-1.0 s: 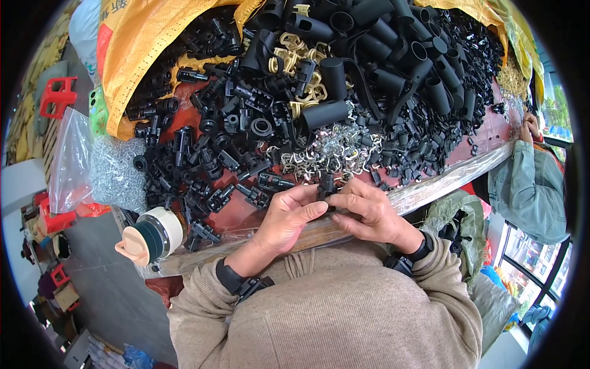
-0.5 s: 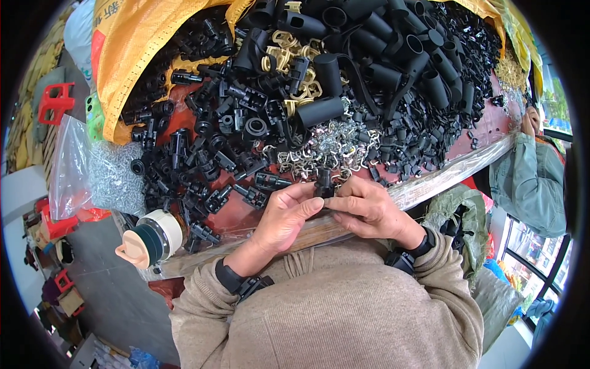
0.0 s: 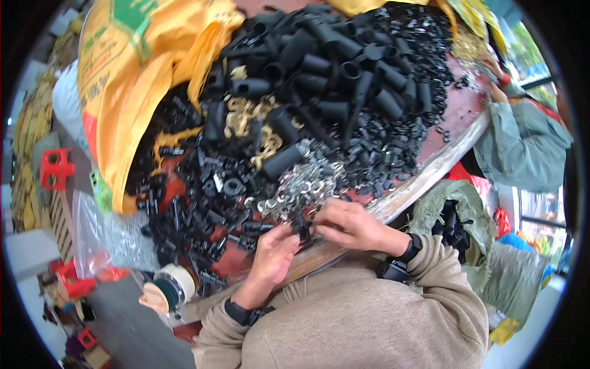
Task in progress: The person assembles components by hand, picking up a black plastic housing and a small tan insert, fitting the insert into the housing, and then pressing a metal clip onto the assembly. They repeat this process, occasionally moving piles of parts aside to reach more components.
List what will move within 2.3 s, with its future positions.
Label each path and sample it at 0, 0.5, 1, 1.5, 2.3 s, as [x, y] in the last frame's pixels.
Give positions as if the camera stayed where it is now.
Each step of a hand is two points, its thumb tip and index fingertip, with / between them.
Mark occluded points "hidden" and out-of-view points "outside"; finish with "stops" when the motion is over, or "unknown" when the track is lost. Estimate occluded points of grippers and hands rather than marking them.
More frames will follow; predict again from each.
right hand: [322, 231]/[316, 223] [320, 225]/[319, 219] [325, 225]/[327, 223] [325, 224]/[328, 224] [327, 217]/[332, 219]

